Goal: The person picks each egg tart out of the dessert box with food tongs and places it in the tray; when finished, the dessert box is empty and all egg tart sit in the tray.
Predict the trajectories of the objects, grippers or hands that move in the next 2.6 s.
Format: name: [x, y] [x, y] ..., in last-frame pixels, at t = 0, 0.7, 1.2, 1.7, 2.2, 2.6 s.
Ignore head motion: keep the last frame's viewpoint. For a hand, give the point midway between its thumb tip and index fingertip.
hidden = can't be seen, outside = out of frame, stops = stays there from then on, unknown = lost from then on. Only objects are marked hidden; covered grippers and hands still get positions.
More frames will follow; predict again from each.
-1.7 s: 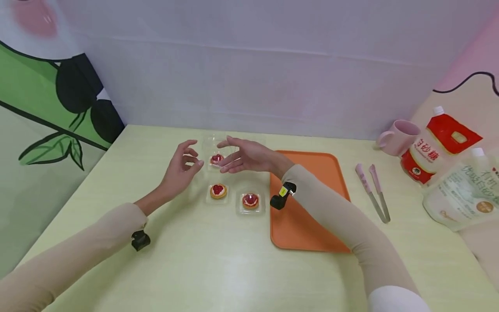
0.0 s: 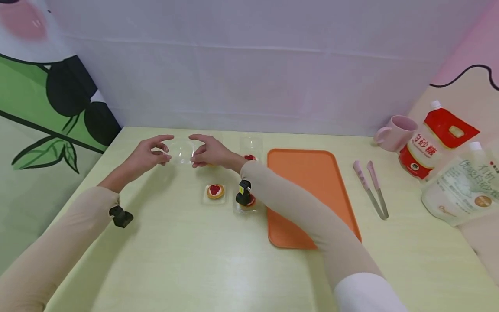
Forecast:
clear plastic dome lid: [181, 152] [178, 155] [180, 160] [182, 164] stops
left hand: [167, 146] [165, 149] [167, 156] [170, 158] [167, 155] [161, 151]
right hand: [183, 149] [181, 152] [182, 157] [183, 160] [188, 152] [192, 141]

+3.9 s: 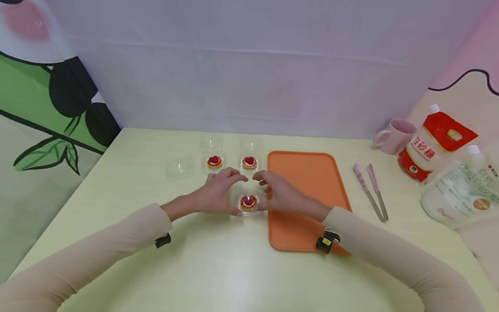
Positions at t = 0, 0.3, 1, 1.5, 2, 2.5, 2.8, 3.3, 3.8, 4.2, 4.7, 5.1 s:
clear plastic dome lid: [249, 200] [249, 200] [250, 199] [250, 198] [249, 198] [249, 198] [249, 197] [249, 196] [251, 194] [253, 190] [258, 183] [258, 181]
right hand: [246, 192] [245, 199] [245, 203] [243, 203] [243, 203] [244, 201] [244, 201] [245, 199] [246, 194] [250, 190] [263, 184] [262, 183]

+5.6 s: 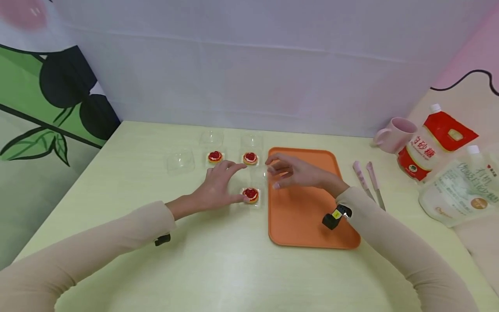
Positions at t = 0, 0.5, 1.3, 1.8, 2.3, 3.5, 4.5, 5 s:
clear plastic dome lid: [258, 175] [251, 162] [237, 150] [215, 145] [188, 156] [172, 188] [172, 188] hidden
left hand: [241, 182] [241, 154] [226, 142] [199, 137] [171, 151] [155, 181] [152, 173] [191, 177]
right hand: [263, 176] [260, 164] [242, 145] [218, 142] [191, 154] [172, 184] [194, 155] [229, 142]

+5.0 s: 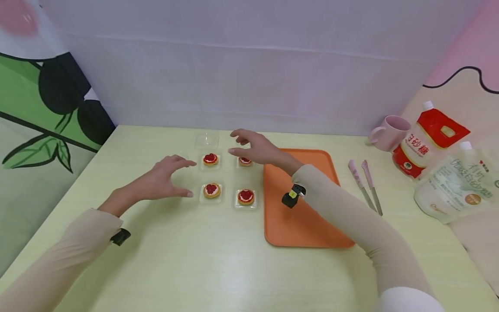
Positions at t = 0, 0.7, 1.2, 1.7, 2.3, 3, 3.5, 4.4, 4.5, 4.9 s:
pink-tipped metal food tongs: [366, 187] [366, 187] [366, 187] [366, 186] [367, 186] [367, 188] [372, 173] [383, 141] [383, 144] [377, 147]
left hand: [188, 179] [203, 190] stops
right hand: [224, 144] [297, 142] [338, 171] [356, 183] [358, 182] [357, 184] [366, 171] [366, 145] stops

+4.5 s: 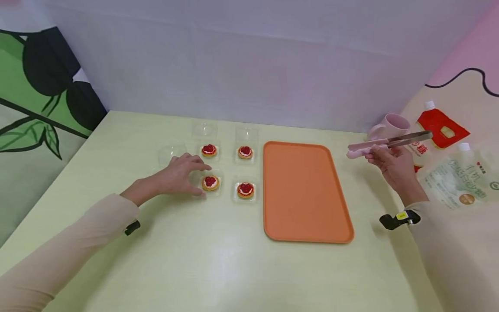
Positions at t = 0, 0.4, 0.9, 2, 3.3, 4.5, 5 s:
pink-tipped metal food tongs: [389, 143] [384, 146] [377, 144] [274, 145] [229, 158] stops
right hand: [367, 143] [365, 144] [356, 140] [253, 150] [212, 164] stops

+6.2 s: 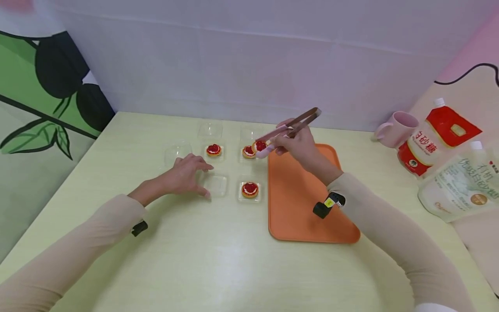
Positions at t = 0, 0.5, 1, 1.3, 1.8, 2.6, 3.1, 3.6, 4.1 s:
pink-tipped metal food tongs: [288, 130] [311, 133] [314, 139] [314, 140] [315, 138] [322, 133] [318, 133] [299, 126] hidden
egg tart with red topping: [260, 146] [287, 147] [292, 154] [292, 155] [291, 155] [291, 155] [291, 155] [291, 155] hidden
left hand: [205, 182] [205, 182] [206, 182] [205, 182] [206, 182] [205, 182] [203, 168] [200, 149] unknown
right hand: [267, 133] [291, 135] [297, 141] [296, 142] [297, 140] [302, 134] [296, 134] [278, 130] unknown

